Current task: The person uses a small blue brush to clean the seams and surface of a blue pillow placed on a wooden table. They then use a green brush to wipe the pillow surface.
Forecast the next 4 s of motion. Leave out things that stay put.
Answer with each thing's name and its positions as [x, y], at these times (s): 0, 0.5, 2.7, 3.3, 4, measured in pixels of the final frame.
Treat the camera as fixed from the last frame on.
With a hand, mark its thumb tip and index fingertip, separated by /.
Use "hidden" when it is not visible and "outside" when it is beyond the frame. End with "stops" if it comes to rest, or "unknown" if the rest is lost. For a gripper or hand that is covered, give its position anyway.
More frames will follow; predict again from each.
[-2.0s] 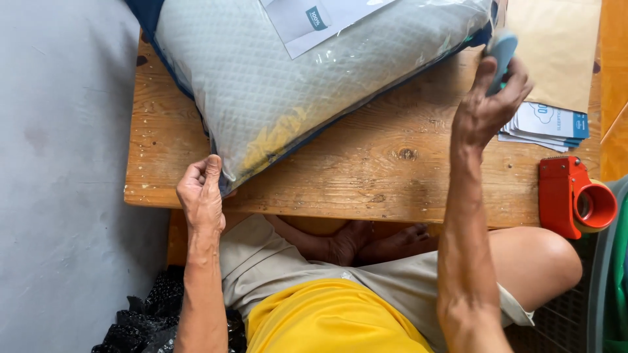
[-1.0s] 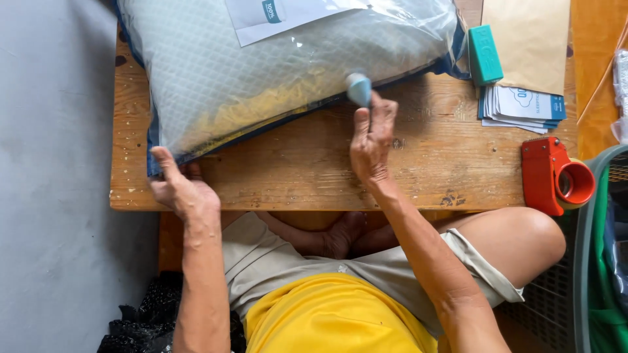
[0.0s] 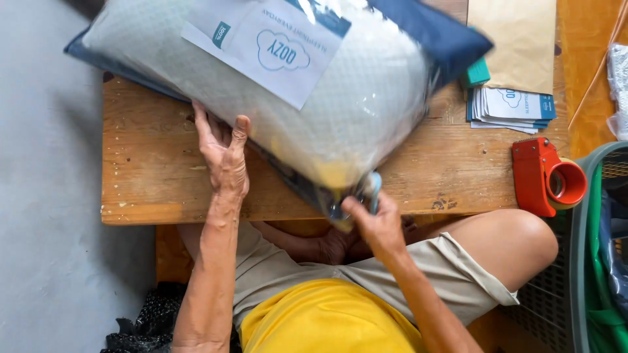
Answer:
pillow in blue and clear carry bag: [280, 64] [315, 81] [279, 99] [330, 46] [329, 48]
small light blue brush: [373, 196] [451, 153] [441, 148] [294, 187] [257, 181]
left hand: [247, 111]/[194, 95] [262, 151]/[233, 129] outside/[476, 313] [214, 170]/[219, 172] [206, 169]/[213, 174]
right hand: [343, 198]/[349, 197] [410, 166]/[446, 131] [436, 147]/[446, 153] [296, 191]/[297, 181] [255, 185]/[262, 181]

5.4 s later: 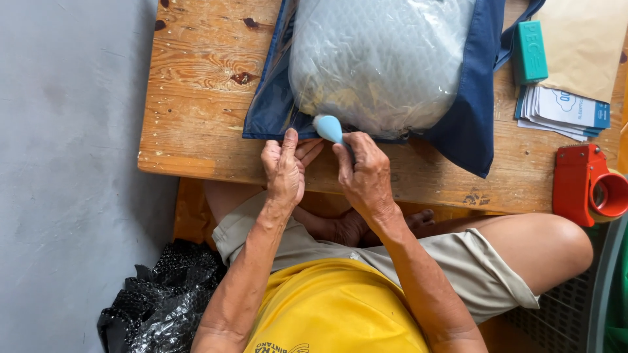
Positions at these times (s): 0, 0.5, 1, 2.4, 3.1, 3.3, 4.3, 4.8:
pillow in blue and clear carry bag: [388, 29] [392, 28] [386, 34] [385, 32] [389, 38] [390, 39] [394, 35] [402, 36]
small light blue brush: [339, 140] [362, 145] [358, 149] [426, 161] [437, 167] [440, 168] [486, 182] [485, 187]
left hand: [292, 130]/[297, 134] [292, 128]/[300, 135] [318, 128]/[324, 134] [359, 136]/[369, 135] [387, 144]/[399, 147] [394, 142]/[407, 150] [430, 150]/[441, 156] [450, 154]/[470, 154]
right hand: [336, 144]/[340, 143] [361, 147]/[363, 149] [356, 151]/[359, 153] [422, 161]/[426, 164] [434, 165]/[437, 170] [435, 170]/[436, 171] [483, 183]/[486, 185] [482, 189]/[484, 192]

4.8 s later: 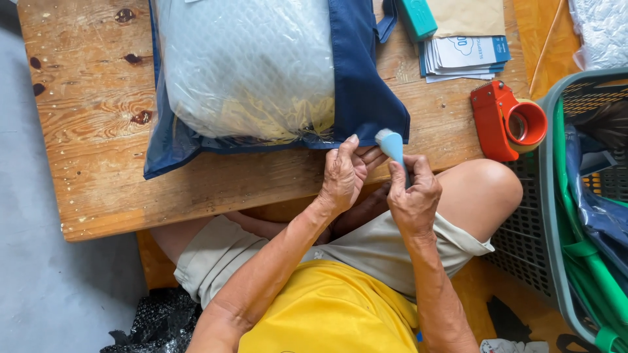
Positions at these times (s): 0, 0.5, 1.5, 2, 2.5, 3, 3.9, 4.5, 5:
pillow in blue and clear carry bag: [265, 34] [265, 34] [266, 36] [265, 35] [262, 35] [255, 34] [235, 28] [231, 24] [243, 65]
small light blue brush: [397, 158] [426, 153] [326, 169] [282, 176] [278, 170] [216, 166] [278, 230] [287, 152] [285, 170]
left hand: [357, 135]/[375, 129] [357, 136]/[381, 130] [306, 145]/[314, 150] [271, 148]/[276, 159] [267, 149]/[277, 156] [203, 150]/[212, 156] [138, 149]/[148, 156] [162, 118]/[153, 130] [121, 131]/[107, 134]
right hand: [394, 161]/[399, 163] [422, 156]/[424, 158] [329, 170]/[323, 157] [289, 178]/[283, 164] [287, 174]/[280, 156] [226, 168]/[219, 153] [288, 229]/[273, 218] [278, 161]/[283, 165] [296, 170]/[291, 164]

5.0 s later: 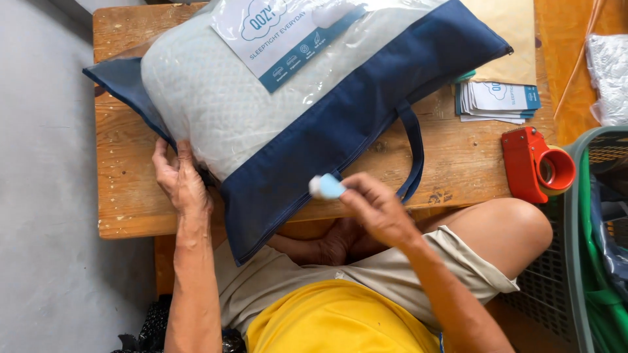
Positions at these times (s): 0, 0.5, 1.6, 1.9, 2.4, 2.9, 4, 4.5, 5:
pillow in blue and clear carry bag: [294, 88] [297, 73] [338, 42] [355, 21] [241, 75] [257, 83] [289, 82] [304, 110] [301, 117]
small light blue brush: [341, 192] [467, 117] hidden hidden [499, 92] stops
left hand: [178, 139]/[161, 139] [180, 119]/[151, 115] [251, 99]/[216, 86] [277, 119]/[278, 109] [355, 175]/[358, 171] [274, 279]/[293, 224] [214, 139]/[154, 118] [212, 175]/[169, 152] [267, 125]/[205, 37]
right hand: [344, 192]/[339, 186] [464, 122]/[473, 120] [403, 55]/[394, 68] [398, 9]/[421, 7] [246, 167]/[204, 133] [299, 164]/[261, 156] [415, 93]/[443, 52] [461, 130]/[462, 107] [472, 114]/[480, 112]

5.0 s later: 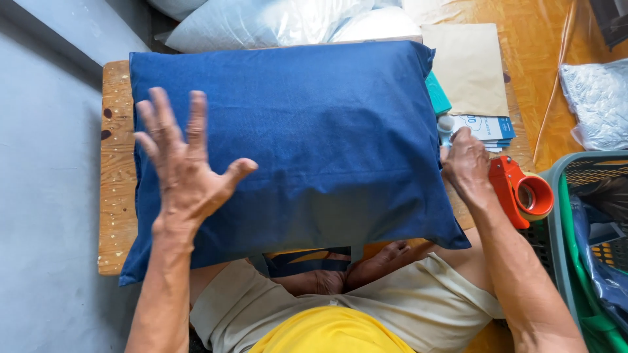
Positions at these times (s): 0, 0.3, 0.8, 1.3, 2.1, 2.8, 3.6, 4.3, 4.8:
green rectangular brush: [438, 94] [437, 91] [468, 39] [254, 50] [313, 71] [423, 60] [281, 38] [450, 31] [290, 66]
left hand: [252, 165]/[196, 93] [334, 215]/[318, 138] [335, 224]/[319, 154] [332, 225]/[315, 158] [329, 220]/[316, 156] [332, 221]/[319, 158] [334, 223]/[315, 159] [296, 139]/[264, 68] [281, 121]/[254, 71]
right hand: [449, 144]/[455, 142] [434, 101]/[458, 90] [469, 49]/[480, 39] [264, 55]/[261, 56] [329, 100]/[312, 67] [423, 77]/[427, 55] [280, 51]/[279, 35] [450, 36]/[481, 18] [293, 95]/[308, 66]

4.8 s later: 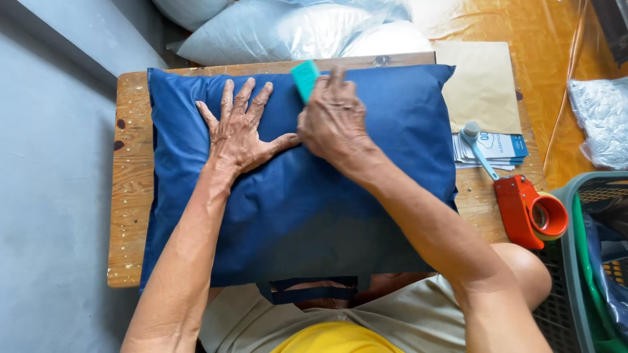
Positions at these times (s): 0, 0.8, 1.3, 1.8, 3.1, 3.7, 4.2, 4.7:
green rectangular brush: [310, 86] [342, 80] [431, 118] [422, 84] [398, 38] [373, 65] [346, 93] [431, 100]
left hand: [297, 139]/[271, 88] [288, 117]/[268, 84] [279, 109]/[270, 85] [277, 113]/[265, 86] [280, 117]/[262, 87] [276, 117]/[257, 90] [275, 113]/[257, 89] [275, 111]/[260, 85]
right hand: [310, 113]/[325, 85] [335, 104]/[358, 57] [421, 127]/[435, 91] [416, 96]/[439, 55] [397, 50]/[400, 42] [422, 73]/[428, 72] [351, 122]/[338, 76] [433, 106]/[439, 81]

